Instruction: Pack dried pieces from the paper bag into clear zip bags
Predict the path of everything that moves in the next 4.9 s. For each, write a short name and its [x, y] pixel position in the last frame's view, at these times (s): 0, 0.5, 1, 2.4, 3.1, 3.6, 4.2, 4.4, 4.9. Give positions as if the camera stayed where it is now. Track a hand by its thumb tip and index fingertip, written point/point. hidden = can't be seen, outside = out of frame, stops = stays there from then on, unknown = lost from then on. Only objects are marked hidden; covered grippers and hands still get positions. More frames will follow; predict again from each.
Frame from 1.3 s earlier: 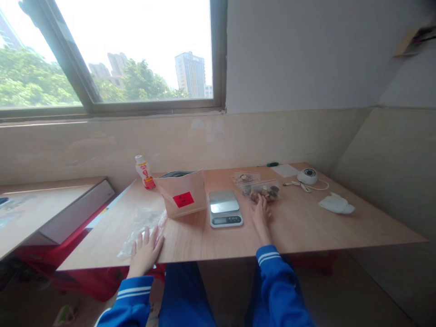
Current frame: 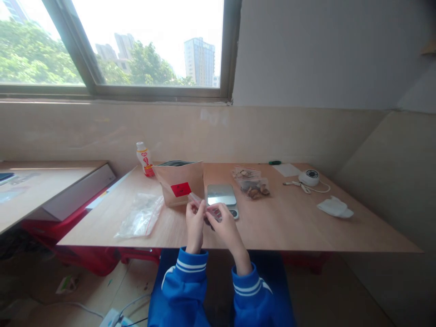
clear zip bag with red seal: [204, 211] [206, 209] [223, 207] [197, 203] [197, 200] [199, 204] stops
dark dried piece: hidden hidden hidden hidden hidden [200, 173] [174, 165] hidden hidden
left hand: [205, 199]/[201, 204] [213, 206]/[212, 212] [223, 217]/[222, 228] [201, 209]/[202, 207] [198, 206]/[198, 204] [193, 204]/[198, 202] [195, 207]/[199, 205] [194, 205]/[200, 203] [197, 208]/[196, 202]
right hand: [207, 212]/[208, 212] [214, 207]/[212, 209] [239, 200]/[239, 201] [205, 207]/[201, 205] [203, 203]/[200, 197] [200, 180]/[197, 171] [178, 168]/[171, 168] [187, 162]/[181, 155] [205, 197]/[198, 199]

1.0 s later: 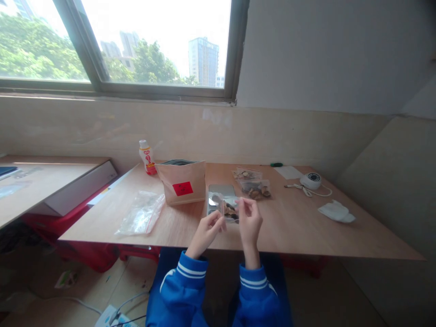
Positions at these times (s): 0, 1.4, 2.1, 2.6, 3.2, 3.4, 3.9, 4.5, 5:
clear zip bag with red seal: [225, 208] [197, 203] [198, 200] [199, 204] [200, 206] [199, 207] [200, 205] [194, 204] [196, 205]
dark dried piece: hidden hidden hidden [202, 173] [176, 164] hidden hidden hidden hidden
left hand: [224, 218]/[223, 228] [202, 208]/[203, 207] [199, 206]/[199, 204] [194, 203]/[199, 202] [196, 206]/[200, 205] [195, 205]/[201, 203] [198, 208]/[197, 201] [190, 205]/[198, 204] [187, 205]/[194, 201]
right hand: [241, 201]/[240, 202] [206, 207]/[203, 205] [205, 203]/[202, 197] [203, 180]/[199, 171] [181, 167]/[174, 167] [190, 161]/[184, 155] [207, 197]/[200, 199] [199, 204]/[196, 202] [204, 203]/[203, 201]

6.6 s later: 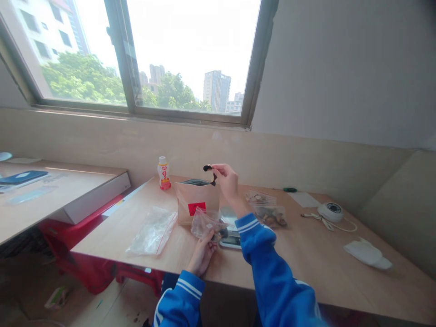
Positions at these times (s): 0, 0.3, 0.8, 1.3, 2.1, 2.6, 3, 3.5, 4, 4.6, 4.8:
dark curved dried pieces: [208, 169] [197, 172] [195, 171] [196, 183] hidden hidden hidden hidden hidden hidden hidden
dark dried clump: hidden hidden hidden hidden hidden hidden hidden hidden [222, 229] [221, 222] [222, 216]
left hand: [214, 231]/[216, 228] [214, 231]/[216, 228] [214, 231]/[216, 228] [214, 231]/[215, 228] [221, 240]/[220, 226] [215, 234]/[213, 226] [217, 238]/[215, 227] [215, 237]/[212, 226] stops
right hand: [214, 169]/[212, 168] [204, 171]/[199, 171] [203, 171]/[199, 170] [203, 181]/[200, 182] [228, 223]/[217, 227] [224, 229]/[215, 218] [222, 229]/[218, 224] [224, 229]/[221, 223] [224, 235]/[223, 228] [224, 223]/[225, 219] [226, 214]/[226, 210]

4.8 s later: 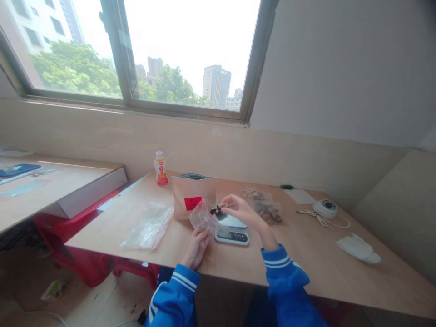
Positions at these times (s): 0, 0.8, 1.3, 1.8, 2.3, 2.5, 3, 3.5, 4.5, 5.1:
dark dried clump: [217, 211] [199, 170] [194, 176] hidden hidden hidden hidden hidden hidden hidden
left hand: [208, 229]/[206, 225] [209, 229]/[206, 225] [208, 230]/[206, 226] [208, 229]/[206, 225] [205, 230]/[203, 223] [200, 227]/[199, 228] stops
right hand: [221, 208]/[222, 205] [200, 165]/[201, 162] [199, 173]/[193, 173] [198, 174]/[194, 167] [220, 207]/[217, 205] [221, 206]/[216, 208] [216, 169]/[212, 169] [230, 213]/[226, 210] [221, 188]/[219, 183] [235, 207]/[228, 205]

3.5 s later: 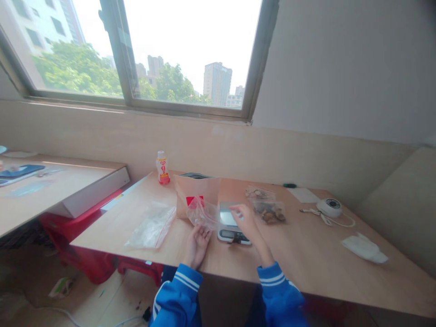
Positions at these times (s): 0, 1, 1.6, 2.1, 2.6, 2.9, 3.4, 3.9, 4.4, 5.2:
clear zip bag with red seal: [202, 213] [201, 214] [203, 213] [211, 215] [217, 223] [219, 224] [220, 225] [228, 226] [206, 238] [154, 219]
round tan dried slice: hidden hidden hidden hidden hidden [227, 221] [198, 170] hidden hidden hidden
left hand: [202, 226]/[200, 226] [201, 227]/[199, 225] [203, 227]/[201, 226] [214, 229]/[215, 226] [213, 229]/[213, 231] [213, 228]/[213, 228] [212, 228]/[214, 229] [217, 232]/[218, 228] [194, 225]/[197, 229] [151, 206]/[134, 202]
right hand: [233, 213]/[229, 210] [224, 188]/[221, 183] [238, 207]/[231, 205] [224, 218]/[219, 220] [216, 226]/[215, 225] [222, 222]/[223, 222] [204, 168]/[202, 163] [238, 228]/[241, 221] [212, 245]/[209, 232] [265, 220]/[266, 214]

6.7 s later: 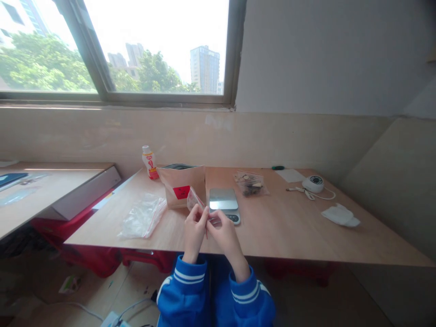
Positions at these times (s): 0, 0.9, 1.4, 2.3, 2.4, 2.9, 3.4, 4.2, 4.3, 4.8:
clear zip bag of brown dried slices: [200, 207] [213, 216] [210, 211] [198, 214] [199, 213] [195, 209] [190, 209] stops
long brown dried slices: hidden hidden hidden hidden hidden [208, 203] [188, 154] [184, 169] [185, 167] hidden
left hand: [209, 208]/[203, 221] [192, 219]/[204, 233] [205, 218]/[208, 210] [197, 218]/[199, 211] [194, 216]/[199, 209] [187, 211]/[195, 206] [183, 214]/[187, 208] [183, 217]/[185, 210] [183, 216]/[186, 210] [187, 218]/[188, 210]
right hand: [205, 218]/[206, 221] [228, 207]/[227, 208] [222, 201]/[220, 201] [200, 216]/[192, 208] [200, 218]/[194, 207] [206, 208]/[200, 199] [192, 158]/[189, 147] [181, 173]/[178, 169] [183, 171]/[177, 167] [192, 185]/[183, 188]

